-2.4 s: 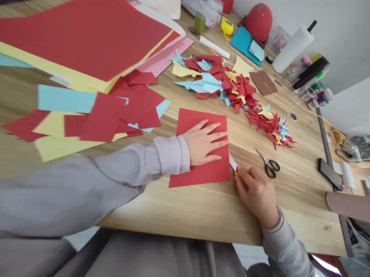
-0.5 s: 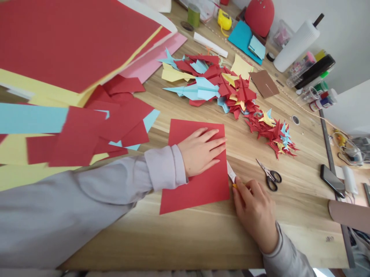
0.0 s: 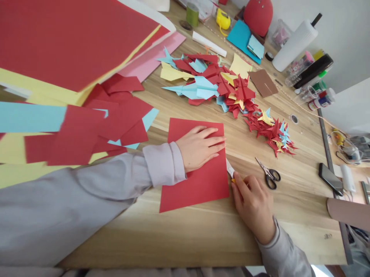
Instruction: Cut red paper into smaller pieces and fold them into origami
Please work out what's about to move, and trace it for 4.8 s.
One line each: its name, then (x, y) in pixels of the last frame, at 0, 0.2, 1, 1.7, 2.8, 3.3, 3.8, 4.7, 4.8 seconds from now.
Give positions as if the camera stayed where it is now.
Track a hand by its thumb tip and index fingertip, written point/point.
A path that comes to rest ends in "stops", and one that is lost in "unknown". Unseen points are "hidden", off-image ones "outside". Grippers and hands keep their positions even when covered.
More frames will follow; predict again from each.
yellow utility knife: (233, 178) (233, 177) (233, 178) (233, 178) (244, 172) (245, 178) (239, 178) (238, 173) (237, 172)
red paper sheet: (197, 174) (197, 174) (198, 177) (198, 177) (196, 156) (198, 187) (197, 174) stops
left hand: (217, 152)/(227, 146) (217, 152)/(226, 145) (217, 156)/(224, 147) (217, 156)/(225, 146) (219, 207)/(218, 191) (218, 171)/(216, 179) (214, 152)/(212, 160) (217, 152)/(226, 137) (218, 154)/(225, 138)
right hand: (235, 184)/(234, 174) (234, 182)/(233, 172) (236, 185)/(233, 173) (237, 184)/(235, 174) (245, 180)/(245, 170) (253, 191)/(243, 175) (244, 186)/(238, 176) (241, 179)/(237, 168) (240, 178)/(237, 168)

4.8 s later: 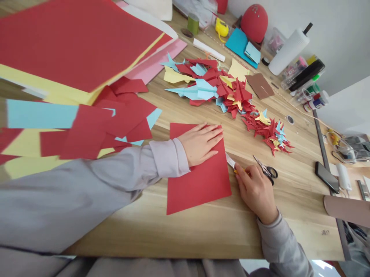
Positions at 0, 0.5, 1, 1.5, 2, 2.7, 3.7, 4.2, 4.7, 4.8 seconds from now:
left hand: (217, 152)/(224, 137) (218, 152)/(224, 142) (219, 153)/(225, 143) (219, 153)/(225, 143) stops

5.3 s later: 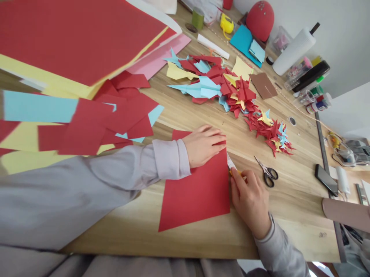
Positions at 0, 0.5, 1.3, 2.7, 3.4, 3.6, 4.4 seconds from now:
yellow utility knife: (234, 170) (232, 167) (233, 167) (234, 165) (234, 160) stops
right hand: (235, 178)/(232, 168) (234, 176)/(230, 163) (234, 176)/(233, 166) (235, 176)/(234, 165) (236, 171)/(233, 159) (236, 170)/(234, 159) (238, 168)/(236, 157)

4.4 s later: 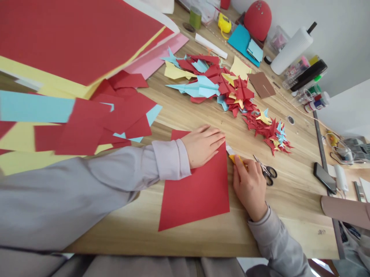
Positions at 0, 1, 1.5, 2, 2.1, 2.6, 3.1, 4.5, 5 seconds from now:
yellow utility knife: (234, 158) (234, 159) (234, 156) (234, 156) (234, 156) (234, 155) (234, 155) (275, 165) (280, 168)
red paper sheet: (196, 178) (196, 178) (196, 178) (196, 178) (196, 178) (196, 178) (196, 178) (196, 172) (201, 159)
left hand: (218, 150)/(226, 141) (218, 150)/(227, 141) (218, 150)/(227, 141) (218, 150)/(227, 141) (218, 150)/(226, 141) (218, 150)/(225, 141) (218, 150)/(225, 141) (216, 149)/(215, 131) (195, 207)/(209, 177)
right hand: (237, 167)/(235, 156) (235, 168)/(234, 157) (236, 165)/(233, 154) (239, 165)/(235, 153) (239, 165)/(235, 153) (237, 164)/(234, 152) (238, 165)/(234, 153) (277, 171)/(277, 163) (280, 167)/(279, 162)

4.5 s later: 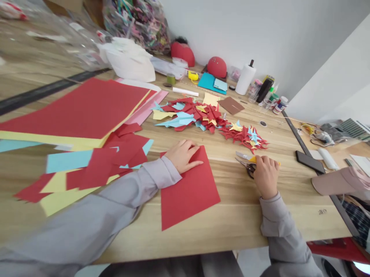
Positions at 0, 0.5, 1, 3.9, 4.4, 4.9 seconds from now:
yellow utility knife: (254, 159) (260, 161) (264, 163) stops
red paper sheet: (188, 185) (189, 170) (188, 174) (199, 168) stops
red paper piece: hidden hidden hidden (73, 111) (86, 109) (96, 105)
left hand: (202, 161)/(199, 148) (191, 212)/(199, 184) (190, 209)/(197, 197) (83, 151)/(99, 144) (72, 134)/(98, 134) (99, 139)/(115, 137)
right hand: (259, 165)/(257, 158) (261, 161)/(260, 157) (228, 172)/(224, 167) (222, 175)/(215, 173) stops

